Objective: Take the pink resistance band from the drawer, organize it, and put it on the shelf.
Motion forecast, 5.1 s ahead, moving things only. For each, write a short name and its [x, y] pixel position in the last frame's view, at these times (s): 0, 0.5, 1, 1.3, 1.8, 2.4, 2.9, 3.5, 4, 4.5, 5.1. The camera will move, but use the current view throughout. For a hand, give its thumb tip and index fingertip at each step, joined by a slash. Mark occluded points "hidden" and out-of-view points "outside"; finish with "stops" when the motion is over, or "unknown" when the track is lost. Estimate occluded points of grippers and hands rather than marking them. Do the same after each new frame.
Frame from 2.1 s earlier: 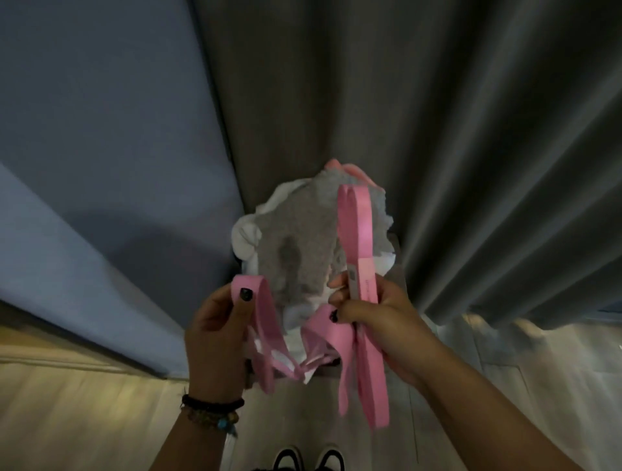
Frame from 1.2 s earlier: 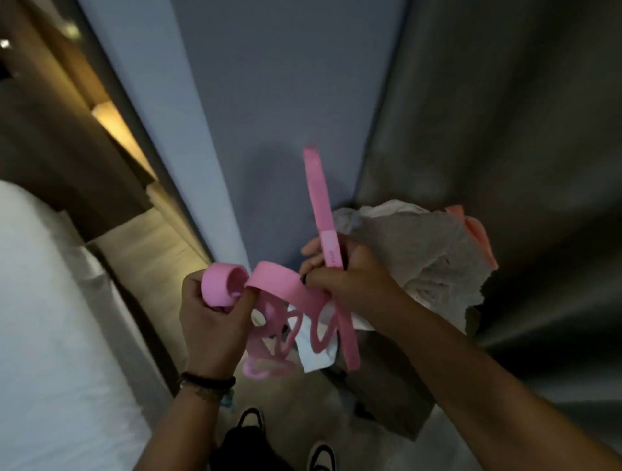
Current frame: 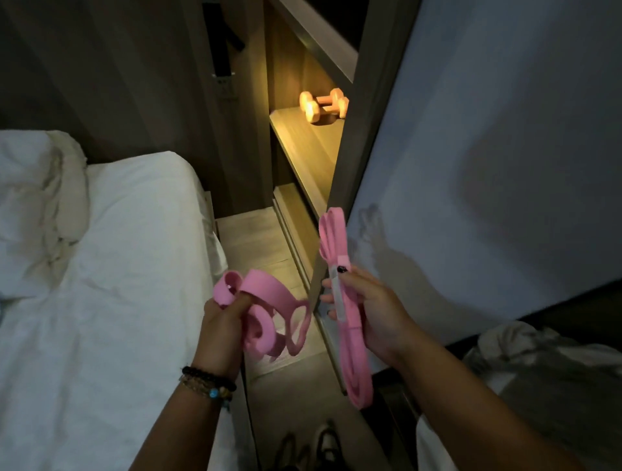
folded pink loop resistance band: [344, 296] [293, 215] [267, 160] [247, 123] [246, 87] [265, 51] [271, 70] [255, 106] [248, 111] [289, 128] [315, 119]
pink band with heart handles: [270, 289] [253, 241] [249, 177] [234, 145] [234, 109] [253, 83] [261, 94] [254, 134] [246, 150] [264, 135] hidden
pink band with heart handles: [228, 288] [217, 212] [224, 145] [210, 119] [210, 88] [238, 67] [255, 75] [253, 114] [249, 129] [270, 117] [291, 126]
left hand: [249, 294]/[258, 292] [242, 210]/[247, 213] [250, 146]/[247, 150] [234, 119]/[231, 123] [231, 87]/[230, 92] [253, 67]/[253, 74] [267, 78]/[266, 86] [260, 122]/[262, 122] [251, 137]/[254, 137] [274, 123]/[271, 122] [294, 129]/[292, 127]
right hand: [337, 275]/[325, 271] [285, 194]/[285, 199] [269, 158]/[265, 146] [244, 137]/[256, 125] [248, 110]/[254, 96] [271, 85]/[277, 67] [270, 92]/[278, 81] [262, 128]/[273, 125] [261, 131]/[274, 128] [301, 133]/[302, 143] [318, 125]/[327, 129]

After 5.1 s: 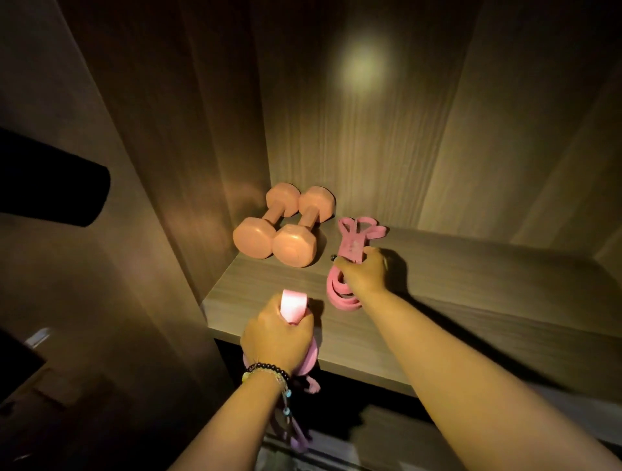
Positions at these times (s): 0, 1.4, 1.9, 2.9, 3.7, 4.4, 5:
folded pink loop resistance band: [351, 253] [329, 252] [336, 251] stops
pink band with heart handles: hidden hidden hidden [466, 449] outside [516, 361] [382, 350]
pink band with heart handles: [294, 306] [299, 309] [293, 308] outside outside outside [251, 371]
right hand: [334, 259]/[349, 253] [337, 267]/[329, 240] [361, 271]/[354, 240] [454, 411]/[450, 444] outside outside/[608, 339] [446, 362]/[417, 332]

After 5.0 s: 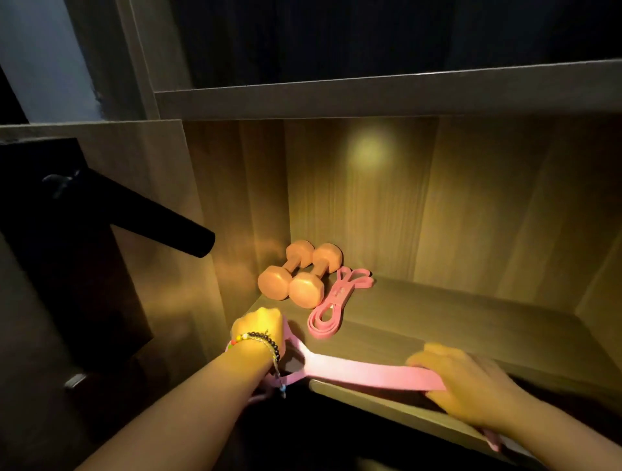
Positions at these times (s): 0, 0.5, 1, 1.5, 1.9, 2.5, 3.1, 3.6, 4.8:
pink band with heart handles: [369, 375] [331, 349] [334, 352] [328, 357] [347, 364] [342, 363] [339, 361] [328, 354] [328, 396]
pink band with heart handles: [264, 388] [245, 399] [250, 413] [210, 364] [298, 365] [292, 377] [290, 377] [284, 373] [368, 434]
left hand: [277, 333]/[277, 322] [265, 308]/[272, 288] [264, 343]/[272, 330] [241, 373]/[252, 348] [269, 400]/[293, 366] [295, 384]/[303, 331] [295, 386]/[296, 335] [289, 382]/[286, 339] outside
right hand: [418, 385]/[396, 360] [358, 371]/[350, 337] [377, 378]/[361, 362] [378, 384]/[351, 358] [419, 413]/[407, 373] [425, 410]/[411, 375] [396, 390]/[390, 358] [333, 391]/[337, 343] [438, 407]/[443, 416]

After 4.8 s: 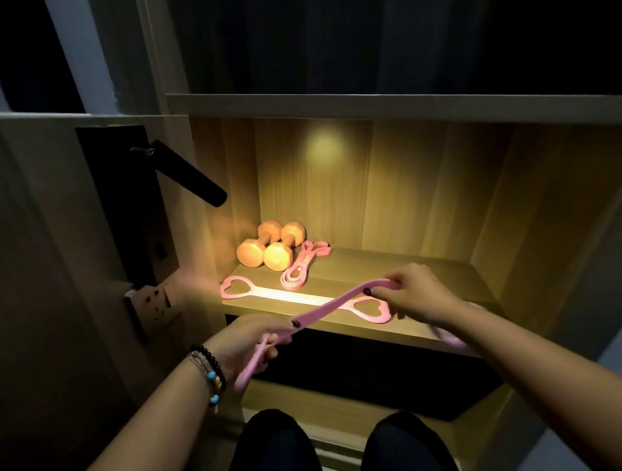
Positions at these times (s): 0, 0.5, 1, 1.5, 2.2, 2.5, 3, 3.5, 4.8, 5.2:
pink band with heart handles: [328, 307] [356, 316] [337, 295] [310, 297] [304, 295] [305, 295] [306, 296] [313, 292] [314, 299] [314, 299]
left hand: [302, 332]/[298, 336] [296, 322]/[297, 311] [270, 283]/[278, 267] [235, 301]/[244, 286] [246, 294]/[252, 283] [242, 294]/[252, 284] [244, 294]/[254, 279] [294, 300]/[299, 288] [390, 334]/[390, 291] [515, 347]/[513, 296]
right hand: [368, 289]/[371, 296] [434, 322]/[424, 313] [405, 324]/[406, 309] [347, 310]/[348, 285] [355, 315]/[349, 292] [358, 317]/[356, 285] [363, 310]/[364, 292] [361, 315]/[361, 296] [456, 359]/[459, 305] [616, 393]/outside

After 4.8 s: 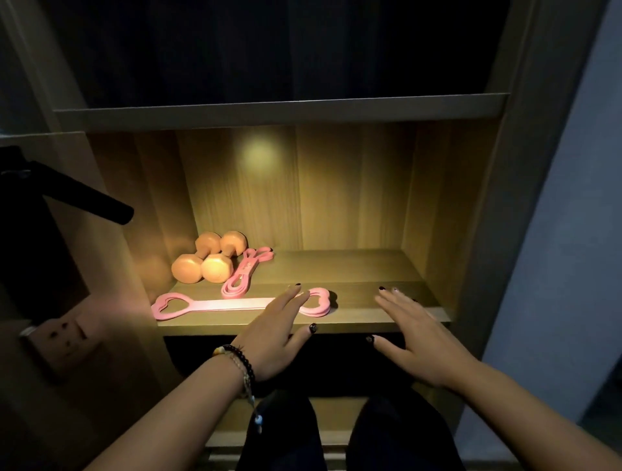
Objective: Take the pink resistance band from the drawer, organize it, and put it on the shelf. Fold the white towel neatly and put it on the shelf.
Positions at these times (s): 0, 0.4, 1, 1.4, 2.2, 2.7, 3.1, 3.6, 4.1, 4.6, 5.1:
left hand: [314, 323]/[312, 283] [412, 313]/[410, 270] [521, 248]/[530, 213] outside outside outside outside outside outside outside/[602, 183] outside
right hand: [369, 334]/[371, 285] [486, 334]/[497, 282] [562, 274]/[586, 241] outside outside outside outside outside outside outside outside

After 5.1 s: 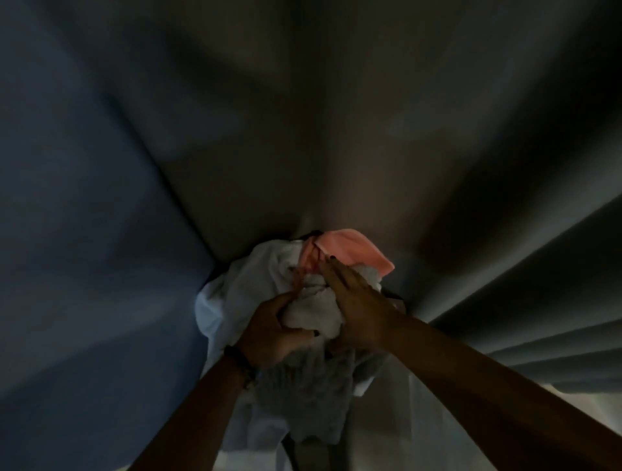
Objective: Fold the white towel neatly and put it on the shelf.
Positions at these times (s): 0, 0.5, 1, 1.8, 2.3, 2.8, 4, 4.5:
white towel: [248, 286] [256, 274] [266, 289] [292, 296] [203, 249] hidden [144, 385] outside
gray textured cloth: [311, 350] [301, 342] [308, 369] [426, 404] [394, 463] outside [331, 328] [277, 338]
coral pink cloth: [348, 251] [349, 252] [361, 276] [439, 292] [379, 279] hidden [308, 216] [298, 236]
left hand: [321, 331]/[315, 292] [272, 281]/[250, 265] [258, 297]/[239, 285] [183, 220]/[174, 278] unknown
right hand: [323, 349]/[325, 259] [324, 316]/[300, 249] [316, 340]/[316, 301] [441, 380]/[420, 317] outside/[361, 310] outside/[233, 374] [327, 285]/[286, 223] [284, 288]/[272, 258]

